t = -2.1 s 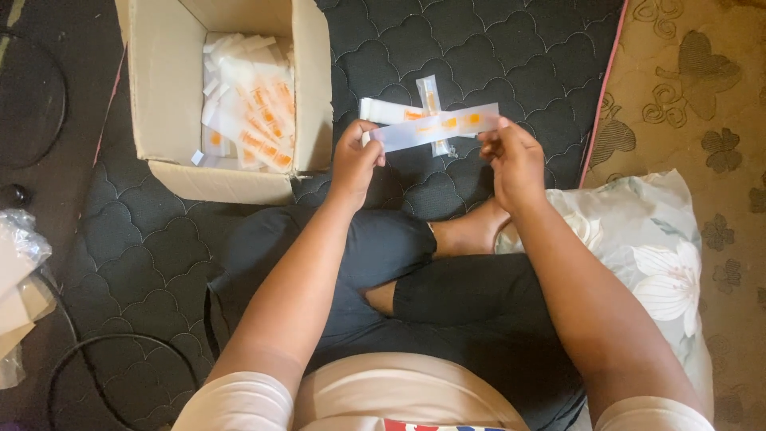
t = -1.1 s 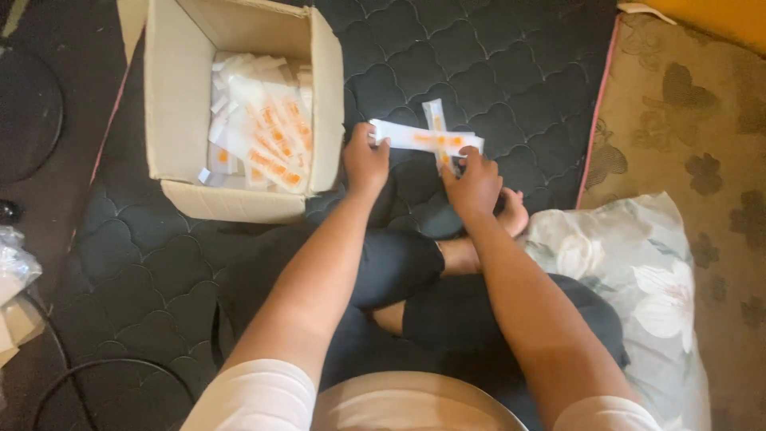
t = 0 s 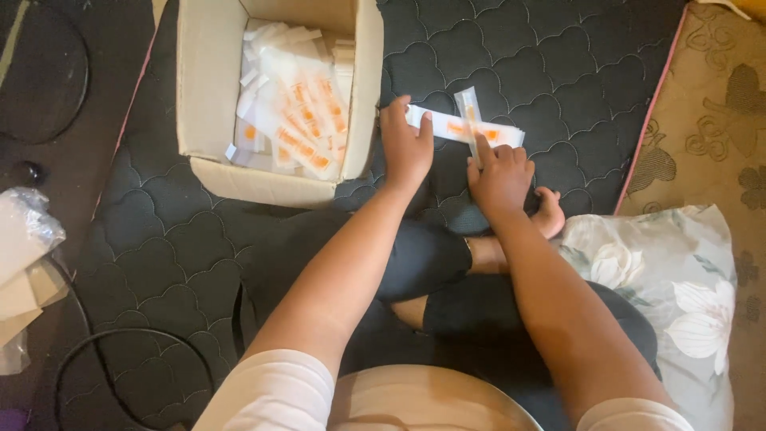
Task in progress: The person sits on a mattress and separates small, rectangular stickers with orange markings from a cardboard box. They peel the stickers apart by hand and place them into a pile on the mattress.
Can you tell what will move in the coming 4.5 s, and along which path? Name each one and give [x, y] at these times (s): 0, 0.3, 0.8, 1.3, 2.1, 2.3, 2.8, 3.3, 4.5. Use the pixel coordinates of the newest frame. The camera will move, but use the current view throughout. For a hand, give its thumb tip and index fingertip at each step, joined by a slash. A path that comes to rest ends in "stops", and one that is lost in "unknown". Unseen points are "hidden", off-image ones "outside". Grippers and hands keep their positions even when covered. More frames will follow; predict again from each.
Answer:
translucent strip with orange print: hidden hidden hidden hidden [489, 154] [486, 146] [483, 137] [468, 139] [486, 173]
left hand: [426, 114]/[409, 101] [367, 51]/[366, 48] [249, 58]/[259, 63] [214, 41]/[229, 39] [455, 155]/[448, 156] [451, 152]/[445, 153] [454, 145]/[446, 143] [448, 141]/[440, 138] [479, 157]/[476, 159]
right hand: [473, 160]/[479, 138] [460, 144]/[459, 125] [312, 145]/[311, 149] [286, 120]/[298, 113] [604, 153]/[541, 163] [491, 169]/[481, 158] [507, 154]/[505, 155] [530, 152]/[525, 140] [488, 165]/[488, 174]

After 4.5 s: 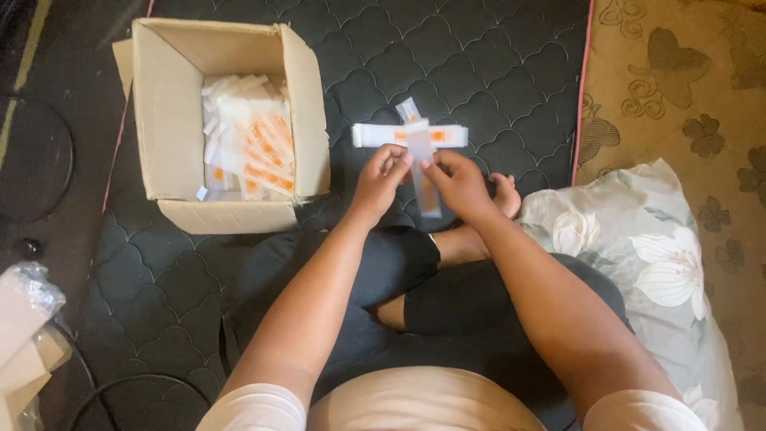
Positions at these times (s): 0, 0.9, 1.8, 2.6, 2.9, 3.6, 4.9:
translucent strip with orange print: [424, 169] [387, 148] [389, 146] [446, 144] [439, 148] [421, 135] [424, 173]
left hand: [412, 155]/[413, 159] [367, 132]/[371, 135] [367, 132]/[371, 135] [412, 152]/[415, 161] [408, 163]/[412, 169] [355, 145]/[360, 145] [418, 164]/[420, 158]
right hand: [425, 162]/[426, 169] [402, 208]/[399, 205] [412, 177]/[409, 192] [432, 159]/[428, 157] [432, 158]/[425, 156] [478, 130]/[467, 120] [422, 166]/[424, 172]

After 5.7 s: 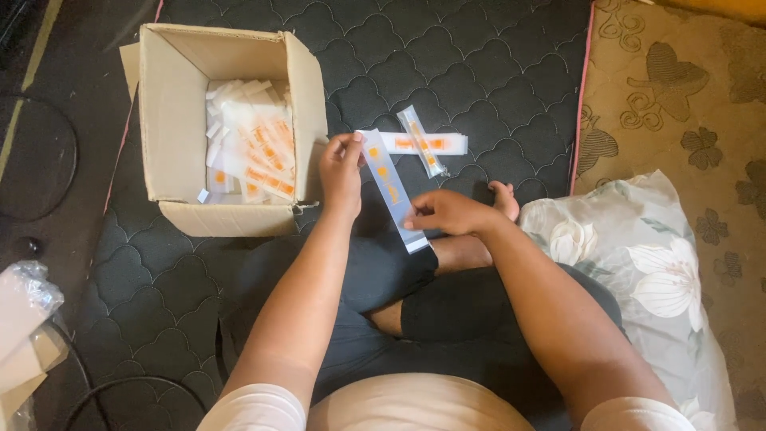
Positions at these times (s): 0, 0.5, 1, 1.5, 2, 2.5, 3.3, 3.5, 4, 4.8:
translucent strip with orange print: [393, 190] [393, 191] [393, 190] [447, 144] [427, 141] [422, 141] [420, 140] [421, 140] [456, 161] [408, 138]
left hand: [359, 137]/[362, 141] [360, 136]/[363, 142] [362, 135]/[366, 139] [424, 172]/[419, 165] [380, 159]/[378, 153] [373, 156]/[372, 149] [370, 152]/[368, 147] [373, 148]/[373, 143] [407, 175]/[416, 172] [362, 147]/[360, 144]
right hand: [404, 225]/[409, 228] [408, 225]/[414, 228] [407, 223]/[408, 226] [431, 159]/[431, 164] [477, 138]/[471, 140] [484, 133]/[475, 130] [482, 134]/[474, 131] [484, 133]/[474, 131] [424, 166]/[424, 176] [473, 138]/[465, 137]

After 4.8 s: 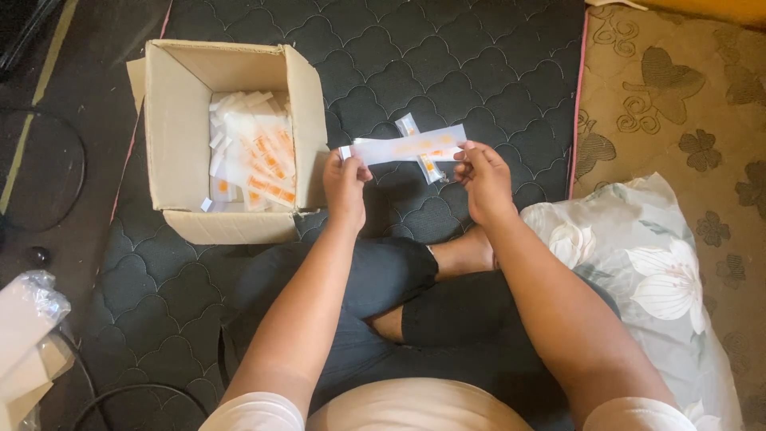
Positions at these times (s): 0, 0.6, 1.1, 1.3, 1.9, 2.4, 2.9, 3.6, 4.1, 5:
translucent strip with orange print: [405, 146] [402, 147] [400, 146] [394, 154] [418, 171] [401, 177] [384, 175] [386, 177] [416, 173] [436, 149]
left hand: [360, 156]/[358, 153] [355, 155]/[354, 154] [354, 153]/[352, 148] [365, 154]/[366, 146] [405, 170]/[406, 167] [388, 158]/[391, 160] [358, 148]/[359, 146] [364, 148]/[364, 148] [382, 147]/[388, 160] [383, 165]/[385, 175]
right hand: [469, 145]/[461, 145] [463, 148]/[460, 149] [461, 153]/[461, 146] [446, 158]/[457, 136] [423, 173]/[422, 177] [406, 195]/[408, 195] [404, 230]/[407, 229] [402, 224]/[406, 232] [410, 185]/[406, 190] [478, 140]/[461, 132]

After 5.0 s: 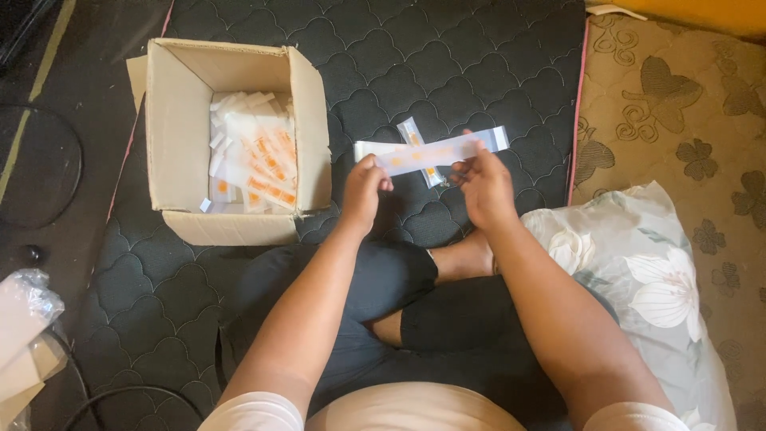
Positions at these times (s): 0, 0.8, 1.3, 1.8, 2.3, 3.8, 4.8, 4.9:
translucent strip with orange print: [438, 153] [422, 150] [415, 153] [415, 193] [410, 191] [394, 199] [439, 162] [445, 156]
left hand: [385, 168]/[387, 178] [364, 159]/[369, 163] [357, 154]/[365, 159] [410, 180]/[411, 188] [395, 164]/[399, 171] [358, 151]/[362, 152] [416, 172]/[411, 180] [426, 183]/[421, 193]
right hand: [480, 145]/[463, 137] [473, 147]/[474, 145] [466, 157]/[473, 143] [419, 181]/[421, 191] [408, 195]/[411, 201] [400, 239]/[404, 239] [426, 176]/[424, 179] [423, 173]/[423, 177]

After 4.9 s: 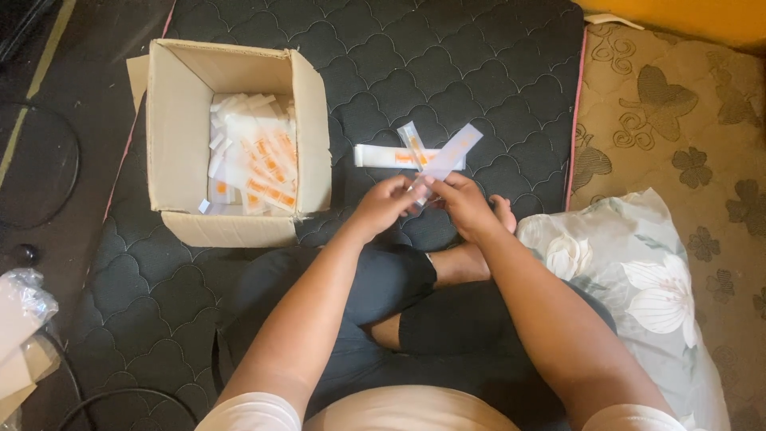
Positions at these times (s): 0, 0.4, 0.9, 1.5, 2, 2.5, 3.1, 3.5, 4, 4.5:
translucent strip with orange print: [445, 160] [438, 170] [450, 165] [442, 160] [436, 159] [435, 156] [434, 158] [434, 161] [436, 163] [403, 167]
left hand: [427, 187]/[421, 197] [423, 191]/[420, 198] [412, 190]/[410, 196] [397, 181]/[398, 187] [392, 176]/[392, 181] [389, 170]/[392, 177] [386, 167]/[391, 174] [384, 169]/[389, 170] [387, 182]/[404, 163] [369, 171]/[374, 158]
right hand: [423, 177]/[423, 180] [421, 176]/[424, 185] [478, 152]/[465, 141] [486, 148]/[466, 153] [480, 149]/[469, 162] [480, 149]/[469, 162] [473, 156]/[464, 160] [474, 159]/[468, 169] [419, 165]/[413, 174] [396, 170]/[403, 183]

